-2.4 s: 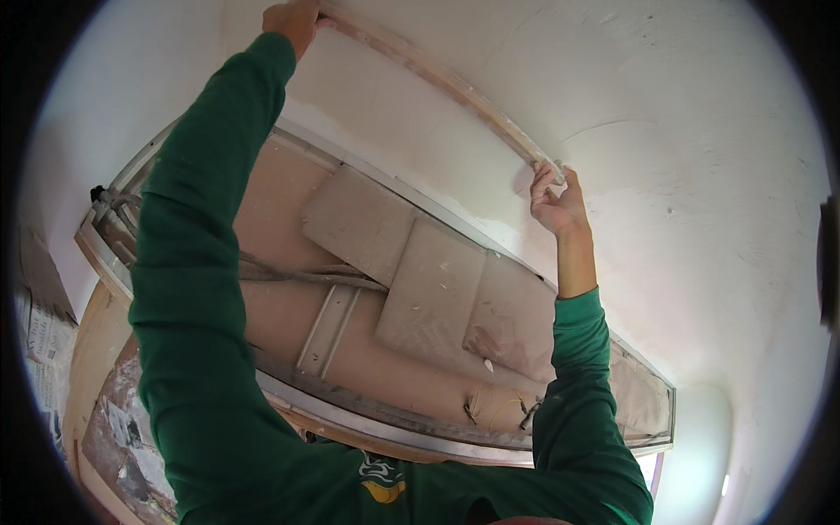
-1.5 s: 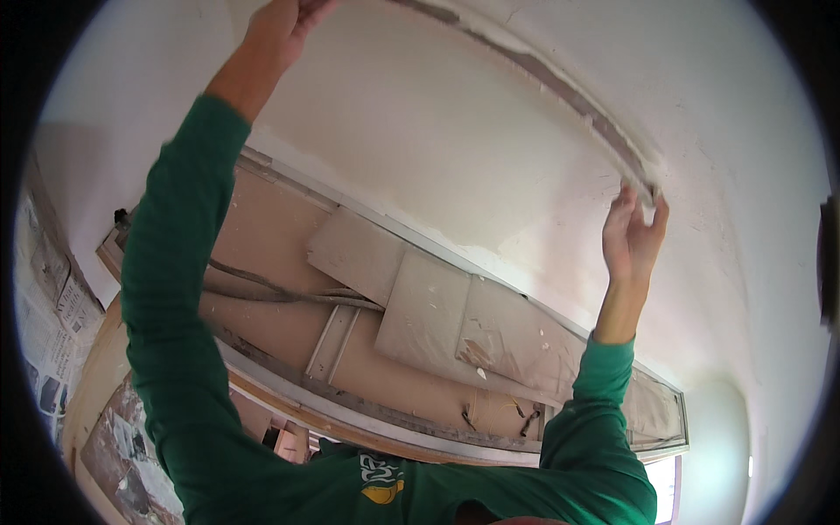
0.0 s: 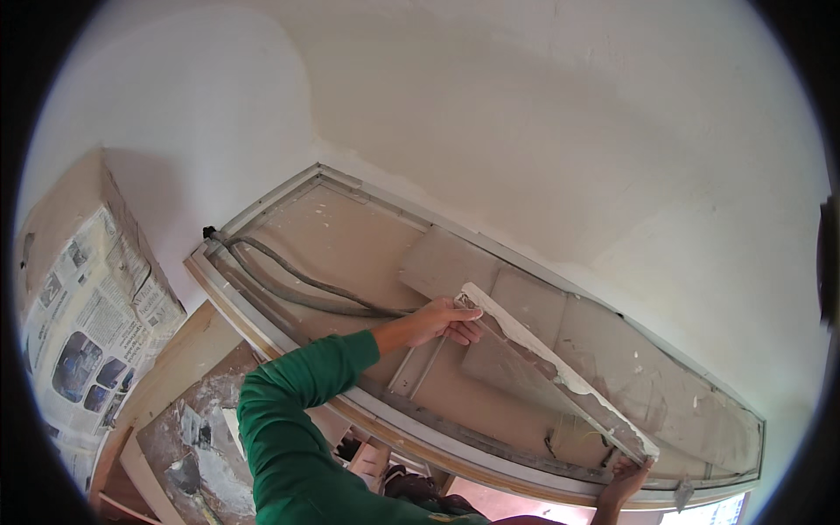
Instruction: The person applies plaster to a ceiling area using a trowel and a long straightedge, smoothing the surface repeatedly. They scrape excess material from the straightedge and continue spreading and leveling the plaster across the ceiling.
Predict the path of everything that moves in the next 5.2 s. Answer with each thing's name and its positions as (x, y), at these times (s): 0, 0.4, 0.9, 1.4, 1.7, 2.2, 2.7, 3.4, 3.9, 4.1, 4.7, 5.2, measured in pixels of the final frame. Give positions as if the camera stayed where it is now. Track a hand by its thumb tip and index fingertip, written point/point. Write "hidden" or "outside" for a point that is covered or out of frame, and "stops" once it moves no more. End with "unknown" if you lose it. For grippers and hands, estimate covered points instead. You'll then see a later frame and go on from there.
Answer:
long plaster-coated straightedge: (558, 374) (554, 375) (556, 377) (560, 379) (573, 382) (567, 388) (528, 319) (413, 195) (415, 185) (419, 174) (429, 98) (437, 44)
left hand: (478, 310)/(479, 324) (472, 314)/(461, 329) (466, 303)/(444, 312) (453, 293)/(447, 301) (461, 294)/(446, 303) (459, 294)/(442, 303) (408, 248)/(414, 248) (325, 153)/(329, 162) (325, 141)/(323, 151) (324, 127)/(325, 135) (314, 58)/(318, 64) (289, 19)/(295, 22)
right hand: (653, 459)/(640, 450) (653, 467)/(642, 457) (647, 466)/(640, 457) (652, 463)/(638, 451) (649, 459)/(628, 451) (647, 464)/(626, 455) (647, 415)/(633, 407) (499, 234)/(489, 234) (500, 213)/(483, 216) (501, 203)/(484, 206) (528, 133)/(507, 136) (553, 80)/(528, 82)

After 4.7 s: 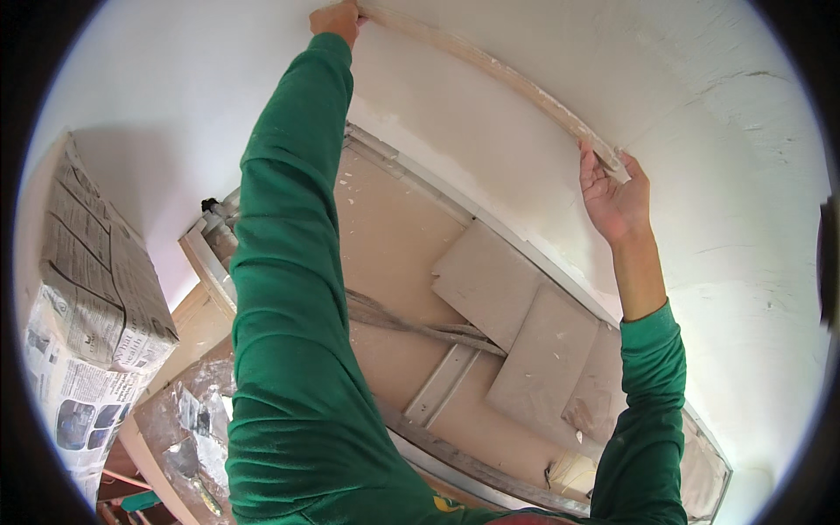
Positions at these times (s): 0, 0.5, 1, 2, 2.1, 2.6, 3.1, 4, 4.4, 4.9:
long plaster-coated straightedge: (501, 71) (533, 8) (505, 32) (450, 168) (472, 163) (492, 104) (526, 10) (574, 370) (562, 402) (552, 406)
left hand: outside/(357, 4) outside outside (344, 106)/(336, 103) (373, 101)/(362, 97) (360, 27)/(362, 34) outside (480, 283)/(485, 284) (495, 333)/(497, 333) (474, 329)/(474, 329)
right hand: (619, 152)/(590, 145) (678, 112)/(643, 97) (668, 168)/(625, 147) (546, 219)/(525, 219) (565, 218)/(543, 218) (599, 173)/(573, 169) (672, 112)/(636, 98) (649, 481)/(644, 464) (633, 492)/(614, 475) (621, 494)/(605, 480)

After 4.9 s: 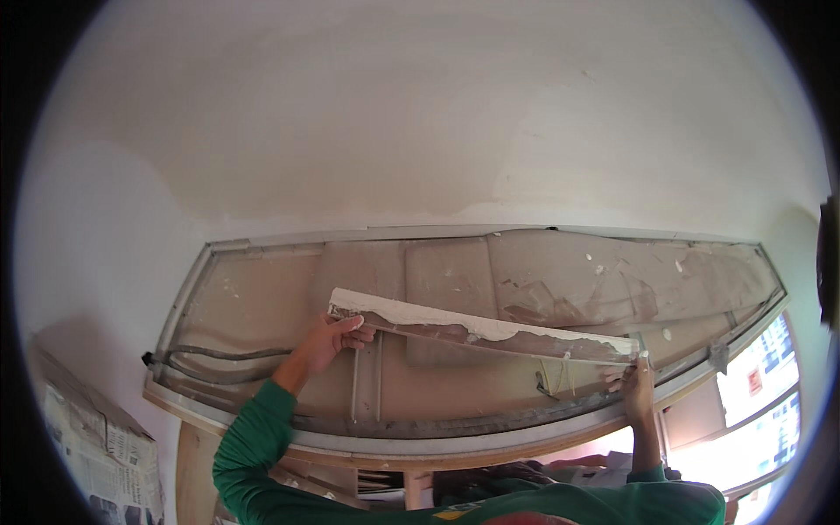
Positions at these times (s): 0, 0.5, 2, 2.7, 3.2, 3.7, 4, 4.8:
long plaster-coated straightedge: (486, 333) (494, 333) (504, 313) stops
dark blue flat scraper blade: (268, 512) (268, 512) (268, 512) (268, 512) (275, 501) (277, 499) (273, 492) outside
left hand: (357, 318)/(365, 320) (351, 313)/(358, 314) (314, 372)/(320, 392) outside outside outside outside outside
right hand: (645, 354)/(620, 355) (641, 370)/(626, 359) (681, 260)/(663, 248) (437, 511)/(407, 508) (294, 503)/(261, 469) (293, 494)/(260, 465) (288, 487)/(254, 459) (333, 512)/(318, 508)

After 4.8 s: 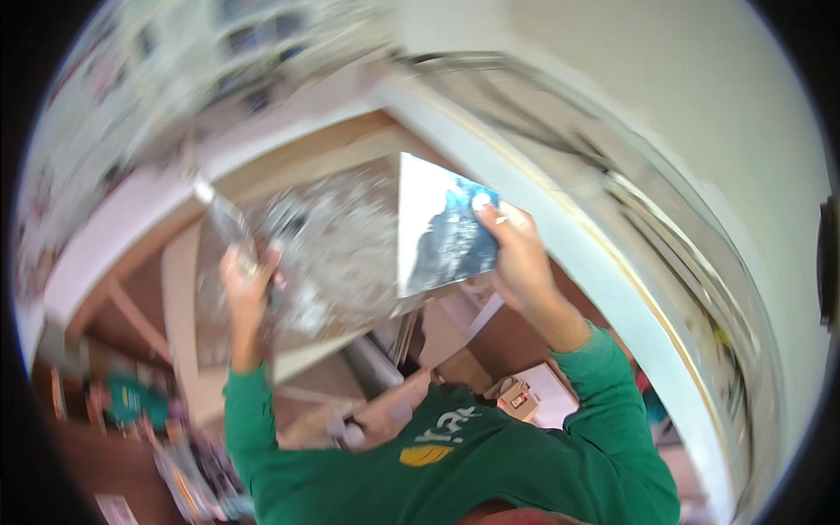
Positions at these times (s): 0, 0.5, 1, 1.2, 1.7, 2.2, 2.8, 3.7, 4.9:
wide putty knife with yellow-grey handle: (230, 223) (637, 220) (713, 240) (706, 233) (702, 178) (689, 125) (579, 36) (565, 38) (572, 38)
dark blue flat scraper blade: (444, 226) (791, 263) (778, 283) (764, 252) (797, 210) (763, 195) (729, 64) (690, 32) (680, 14)
left hand: (274, 251)/(263, 254) (623, 263)/(617, 248) (688, 274)/(688, 254) (683, 264)/(683, 241) (688, 223)/(676, 213) (675, 166)/(672, 153) (591, 65)/(581, 68) (578, 63)/(569, 68) (582, 65)/(574, 74)
right hand: (477, 207)/(461, 199) (776, 305)/(773, 281) (749, 312)/(775, 289) (755, 293)/(765, 260) (796, 241)/(790, 220) (763, 201)/(755, 202) (740, 88)/(741, 68) (694, 45)/(686, 21) (689, 33)/(675, 3)

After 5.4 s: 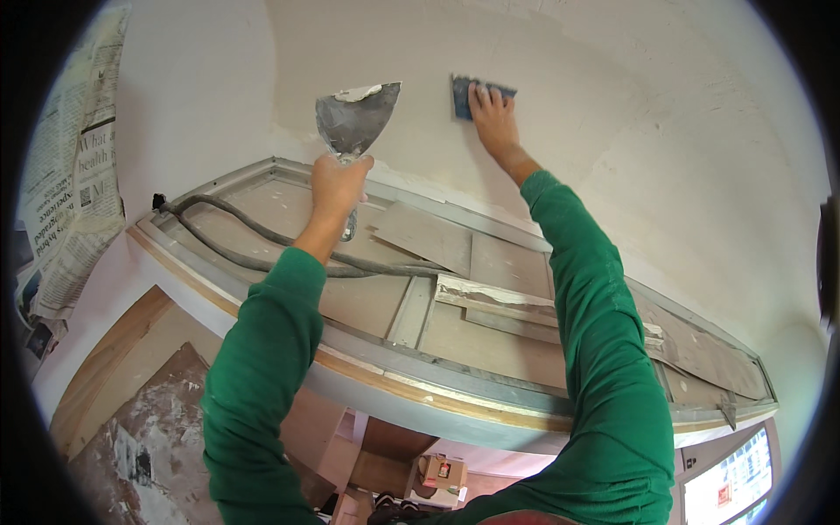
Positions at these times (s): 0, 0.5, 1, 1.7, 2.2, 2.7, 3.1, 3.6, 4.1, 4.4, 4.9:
wide putty knife with yellow-grey handle: (353, 127) (350, 129) (339, 133) (338, 137) (336, 136) (348, 138) (402, 123) (551, 168) (550, 210) (598, 269) (554, 225)
dark blue flat scraper blade: (480, 97) (466, 202) (566, 74) (527, 201) (585, 134) (554, 246) (654, 270) (661, 271) (640, 281) (634, 271) (681, 263)
left hand: (369, 160)/(360, 171) (366, 162)/(359, 173) (356, 165)/(343, 174) (355, 168)/(342, 175) (354, 169)/(338, 173) (360, 173)/(334, 165) (418, 148)/(407, 154) (548, 197)/(541, 193) (558, 262)/(551, 248) (572, 276)/(625, 240) (558, 257)/(540, 258)
right hand: (482, 112)/(474, 86) (473, 212)/(464, 187) (583, 88)/(582, 62) (536, 217)/(525, 191) (590, 150)/(589, 124) (576, 257)/(565, 240) (659, 291)/(658, 276) (660, 301)/(660, 283) (653, 283)/(642, 277) (645, 269)/(633, 259) (693, 277)/(682, 254)

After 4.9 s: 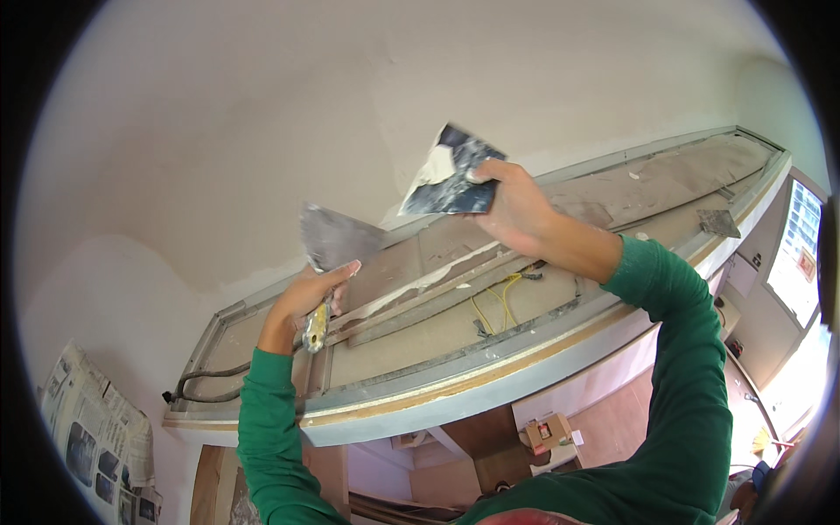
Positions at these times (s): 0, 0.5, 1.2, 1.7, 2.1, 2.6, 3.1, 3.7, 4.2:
wide putty knife with yellow-grey handle: (335, 247) (387, 289) (357, 277) (360, 274) (322, 272) (287, 285) (279, 265) (288, 303) (295, 308)
dark blue flat scraper blade: (453, 173) (444, 284) (398, 38) (441, 136) (444, 164) (339, 210) (540, 140) (581, 197) (581, 192)
left hand: (355, 265)/(348, 275) (383, 338)/(398, 325) (366, 281)/(356, 305) (372, 279)/(362, 301) (308, 294)/(333, 333) (356, 318)/(350, 341) (287, 266)/(297, 277) (310, 328)/(312, 330) (310, 328)/(308, 324)
right hand: (473, 174)/(455, 161) (468, 315)/(425, 287) (419, 45)/(385, 29) (456, 141)/(428, 129) (456, 153)/(448, 159) (372, 193)/(352, 202) (548, 131)/(545, 139) (591, 185)/(590, 192) (592, 178)/(592, 183)

